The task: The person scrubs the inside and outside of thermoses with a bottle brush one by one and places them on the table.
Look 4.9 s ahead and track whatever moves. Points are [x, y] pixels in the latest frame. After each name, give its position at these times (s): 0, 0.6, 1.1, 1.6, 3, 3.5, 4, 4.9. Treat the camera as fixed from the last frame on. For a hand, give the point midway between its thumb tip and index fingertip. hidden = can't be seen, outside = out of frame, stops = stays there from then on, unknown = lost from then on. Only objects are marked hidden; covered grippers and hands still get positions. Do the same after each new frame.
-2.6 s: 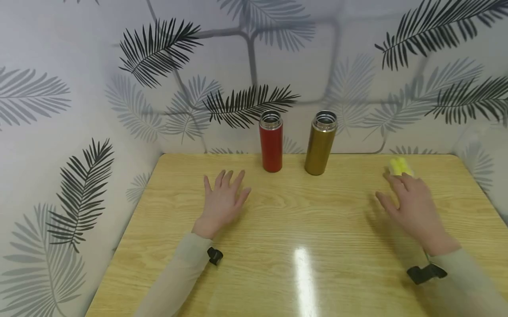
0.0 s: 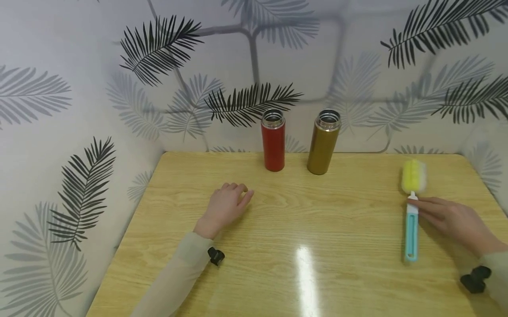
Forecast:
bottle brush with yellow sponge and teal handle: [412, 210] [423, 195] [440, 180] [435, 171] [398, 167] [392, 171] [391, 171] [386, 171]
left hand: [251, 189] [252, 189] [253, 190] [254, 191] [262, 180] [266, 160] [266, 144] [273, 137]
right hand: [401, 203] [412, 192] [416, 177] [417, 179] [387, 164] [381, 166] [381, 166] [378, 163]

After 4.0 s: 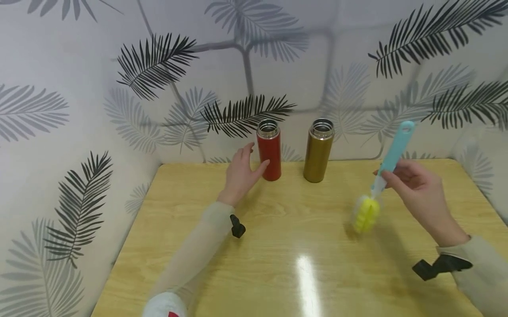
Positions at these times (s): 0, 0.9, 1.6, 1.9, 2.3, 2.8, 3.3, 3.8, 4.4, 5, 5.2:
bottle brush with yellow sponge and teal handle: [383, 176] [379, 177] [380, 179] [382, 180] [385, 177] [392, 173] [396, 175] [403, 164] [413, 137] [407, 113] [396, 109]
red thermos: [270, 151] [269, 152] [270, 152] [272, 155] [278, 167] [292, 185] [298, 195] stops
left hand: [262, 153] [269, 145] [271, 146] [274, 148] [279, 159] [293, 176] [299, 187] stops
right hand: [375, 171] [371, 168] [373, 169] [374, 169] [379, 168] [392, 162] [396, 159] [403, 145] [420, 120] [425, 94] [412, 91]

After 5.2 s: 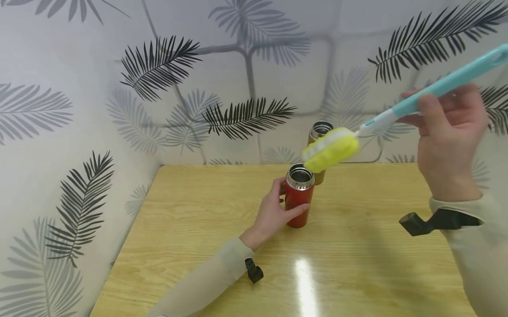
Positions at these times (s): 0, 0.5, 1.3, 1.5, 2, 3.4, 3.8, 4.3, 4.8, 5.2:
bottle brush with yellow sponge and teal handle: [395, 113] [369, 119] [347, 122] [344, 124] [340, 128] [346, 138] [346, 141] [344, 148] [341, 150] [338, 152]
red thermos: [298, 197] [299, 198] [300, 200] [299, 199] [300, 200] [296, 193] [293, 186] [291, 188] [291, 185] [290, 182]
right hand: [411, 95] [379, 102] [352, 104] [348, 106] [341, 115] [349, 123] [353, 131] [350, 137] [350, 140] [347, 144]

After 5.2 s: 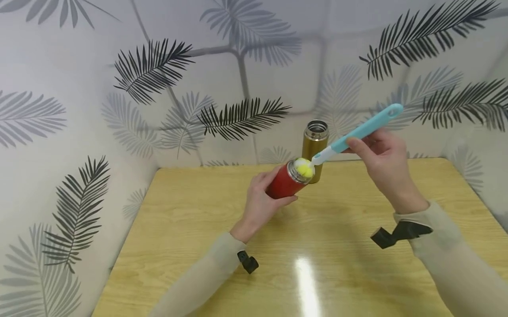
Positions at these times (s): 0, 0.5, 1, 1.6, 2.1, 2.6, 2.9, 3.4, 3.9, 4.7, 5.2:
bottle brush with yellow sponge and teal handle: [332, 150] [330, 152] [326, 156] [311, 170] [314, 168] [320, 162] [307, 170] [315, 166] [337, 153] [356, 144] [373, 134]
right hand: [340, 141] [342, 140] [367, 125] [339, 142] [346, 139] [356, 131] [330, 147] [340, 143] [369, 126] [391, 117] unknown

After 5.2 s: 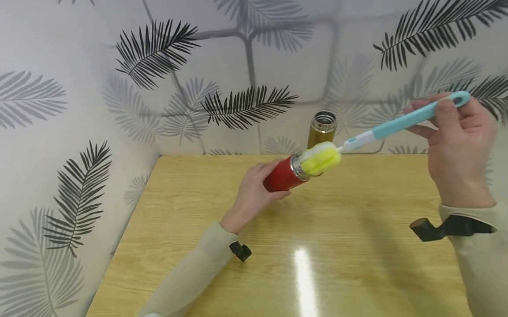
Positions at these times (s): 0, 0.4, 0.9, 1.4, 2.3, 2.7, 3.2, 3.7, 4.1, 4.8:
bottle brush with yellow sponge and teal handle: [385, 128] [401, 121] [375, 122] [376, 124] [383, 136] [383, 140] [381, 141] [373, 129] [373, 124] [384, 128]
red thermos: [285, 174] [283, 174] [288, 174] [288, 174] [277, 166] [276, 165] [278, 167] [283, 174] stops
left hand: [285, 175] [283, 174] [283, 175] [282, 176] [276, 171] [275, 171] [276, 172] [281, 177] stops

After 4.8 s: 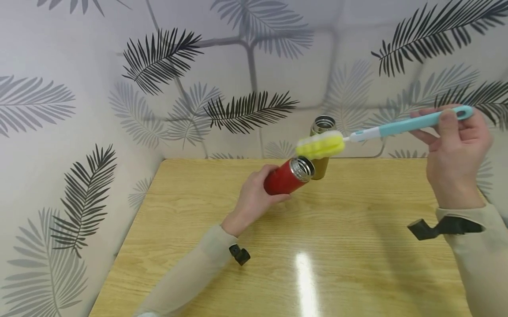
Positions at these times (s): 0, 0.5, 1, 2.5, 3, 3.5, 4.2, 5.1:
bottle brush with yellow sponge and teal handle: [382, 131] [386, 138] [391, 141] [360, 157] [355, 169] [352, 171] [353, 169] [347, 195]
red thermos: [287, 176] [282, 172] [278, 183] [283, 181] [285, 182] [289, 184] [290, 183] [278, 159]
left hand: [284, 180] [281, 175] [282, 171] [276, 169] [279, 170] [280, 171] [281, 170] [270, 152]
right hand: [426, 113] [427, 118] [439, 119] [400, 160] [383, 177] [370, 179] [365, 177] [361, 194]

